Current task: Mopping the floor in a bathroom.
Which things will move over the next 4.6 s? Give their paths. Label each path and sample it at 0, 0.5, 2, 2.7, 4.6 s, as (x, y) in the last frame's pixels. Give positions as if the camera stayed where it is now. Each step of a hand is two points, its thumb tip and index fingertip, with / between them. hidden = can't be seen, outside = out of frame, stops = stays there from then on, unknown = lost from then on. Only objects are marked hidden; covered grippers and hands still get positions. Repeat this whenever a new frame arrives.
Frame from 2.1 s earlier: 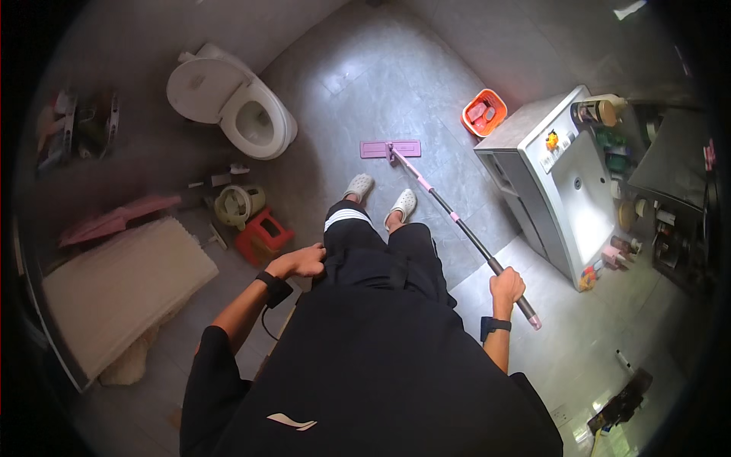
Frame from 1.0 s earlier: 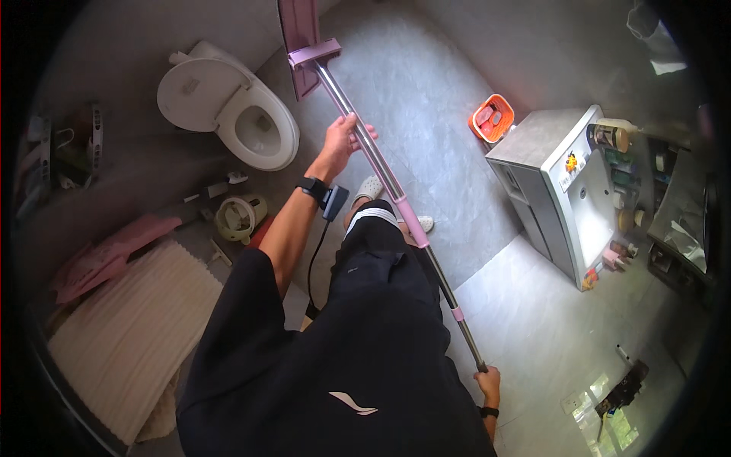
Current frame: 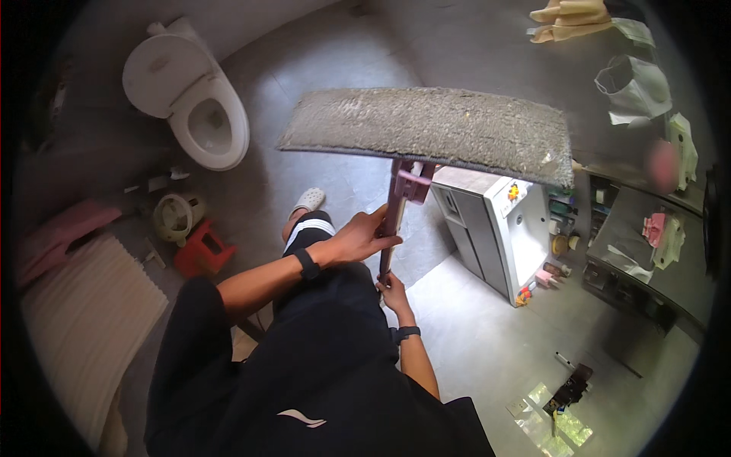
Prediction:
pink flat mop with metal pole: (386, 257) (378, 264) (382, 267) (366, 263) (356, 250)
left hand: (398, 242)/(392, 218) (389, 255)/(381, 246) (381, 205)/(382, 194) (355, 191)/(353, 194) (345, 213)/(346, 206)
right hand: (377, 284)/(379, 277) (371, 286)/(373, 276) (378, 285)/(384, 279) (381, 340)/(387, 333) (396, 354)/(400, 357)

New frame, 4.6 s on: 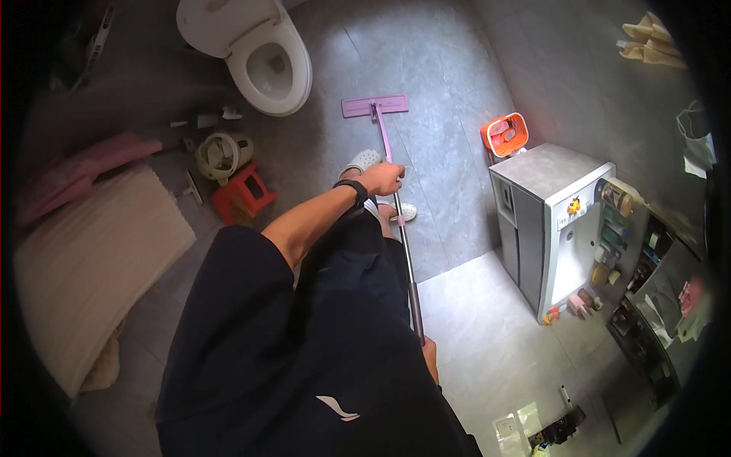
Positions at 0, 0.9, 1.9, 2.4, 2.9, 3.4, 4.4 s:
pink flat mop with metal pole: (401, 223) (383, 97) (416, 172) (421, 187) (432, 142) (443, 103) (418, 83)
left hand: (397, 182)/(400, 174) (375, 173)/(388, 151) (426, 236)/(459, 225) (411, 243)/(409, 240) (461, 179)/(456, 187) (349, 185)/(344, 169) outside
right hand: (413, 339)/(416, 344) (402, 195)/(407, 200) (470, 305)/(481, 288) (458, 315)/(468, 299) (486, 258)/(494, 239) (519, 200)/(521, 186) (542, 170)/(540, 158)

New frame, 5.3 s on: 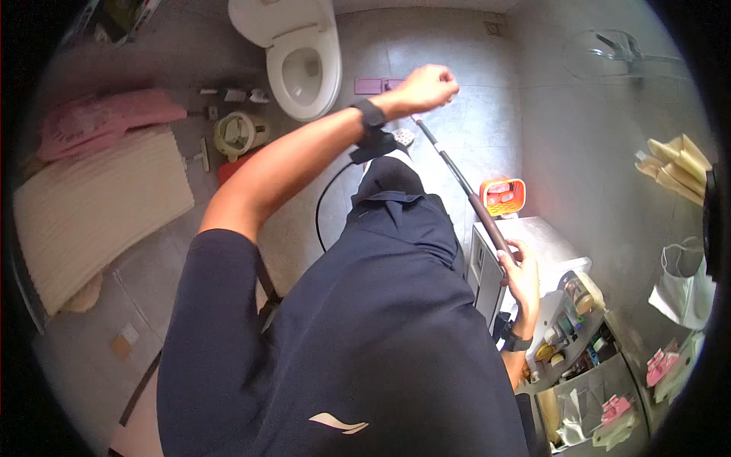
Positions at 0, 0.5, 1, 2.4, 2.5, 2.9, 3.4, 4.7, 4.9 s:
pink flat mop with metal pole: (437, 146) (431, 156) (439, 101) (474, 126) (477, 129) (482, 127) (483, 117) (457, 117) (459, 115)
left hand: (453, 91)/(451, 97) (442, 202)/(438, 202) (446, 150)/(442, 156) (460, 207)/(485, 203) (469, 211)/(478, 200) (471, 153)/(482, 151) (478, 135)/(478, 126) (433, 118)/(434, 111) (435, 121)/(434, 111)
right hand: (501, 254)/(508, 242) (467, 284)/(477, 270) (456, 238)/(468, 214) (492, 255)/(495, 248) (489, 244)/(488, 243) (393, 300)/(389, 289) (375, 318)/(367, 314) (488, 383)/(484, 381) (507, 389)/(503, 387)

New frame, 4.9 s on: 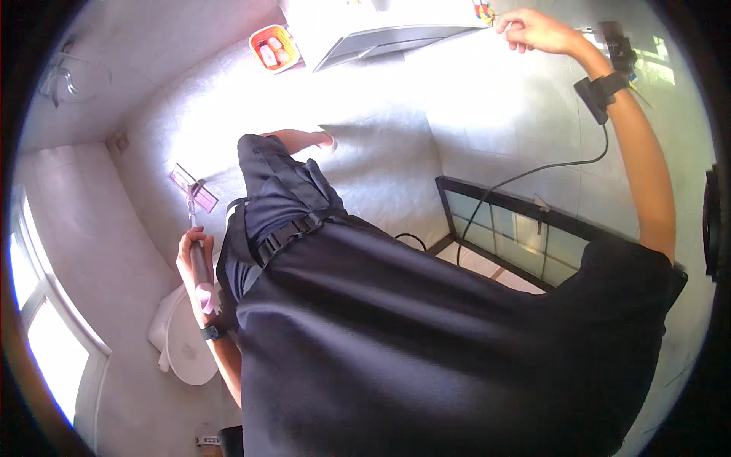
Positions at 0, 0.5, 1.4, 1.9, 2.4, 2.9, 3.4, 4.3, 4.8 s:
pink flat mop with metal pole: (192, 217) (187, 228) (202, 211) (209, 207) (195, 217) (192, 218) (275, 167) (226, 205) (234, 204)
left hand: (208, 239)/(202, 241) (208, 232)/(200, 231) (288, 184)/(282, 178) (296, 172)/(293, 164) (270, 177)/(267, 170) (259, 180)/(252, 175) (359, 133)/(356, 130) (280, 168)/(279, 167) (294, 171)/(285, 168)
right hand: (505, 32)/(504, 35) (507, 17)/(508, 17) (320, 196)/(292, 174) (332, 187)/(306, 171) (299, 190)/(282, 179) (289, 188)/(283, 182) (400, 132)/(399, 127) (343, 172)/(340, 163) (346, 169)/(342, 158)

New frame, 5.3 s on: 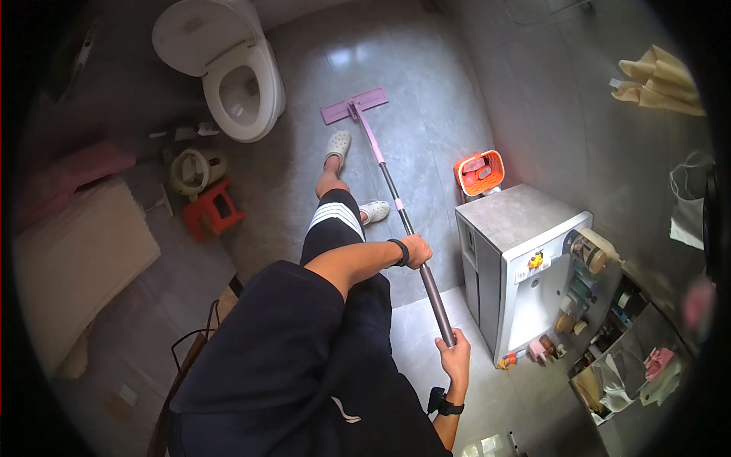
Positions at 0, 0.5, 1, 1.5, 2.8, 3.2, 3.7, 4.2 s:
pink flat mop with metal pole: (396, 200) (384, 183) (357, 110) (353, 106) (362, 127) (359, 152) (381, 224) (345, 148)
left hand: (416, 263)/(417, 260) (400, 247)/(402, 245) (364, 170)/(364, 167) (357, 171)/(361, 166) (409, 194)/(410, 187) (402, 203)/(402, 192) (402, 283)/(405, 277) (361, 212)/(364, 204)
right hand: (437, 339)/(447, 333) (424, 331)/(432, 325) (381, 243)/(393, 238) (363, 232)/(365, 238) (432, 253)/(441, 262) (415, 269)/(425, 259) (420, 357)/(430, 347) (371, 276)/(378, 273)

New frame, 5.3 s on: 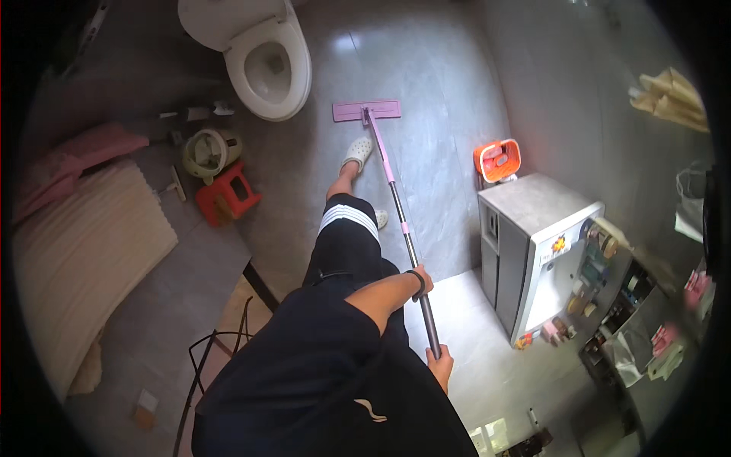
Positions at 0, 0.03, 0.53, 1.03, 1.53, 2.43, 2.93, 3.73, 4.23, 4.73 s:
pink flat mop with metal pole: (403, 223) (403, 219) (369, 84) (388, 161) (419, 211) (268, 292) (268, 315) (228, 320) (201, 316) (179, 309)
left hand: (416, 295)/(418, 291) (414, 292)/(417, 289) (370, 148)/(376, 134) (308, 264)/(305, 255) (324, 316)/(322, 312) (302, 352)/(303, 349) (274, 372)/(275, 368) (221, 374)/(222, 371) (203, 373)/(205, 371) (175, 356)/(177, 354)
right hand: (429, 347)/(436, 346) (428, 345)/(435, 344) (411, 188)/(424, 180) (445, 255)/(454, 244) (527, 293)/(530, 296) (278, 305)/(274, 303) (312, 328)/(310, 317) (279, 357)/(285, 350) (257, 360)/(264, 356) (215, 344)/(223, 344)

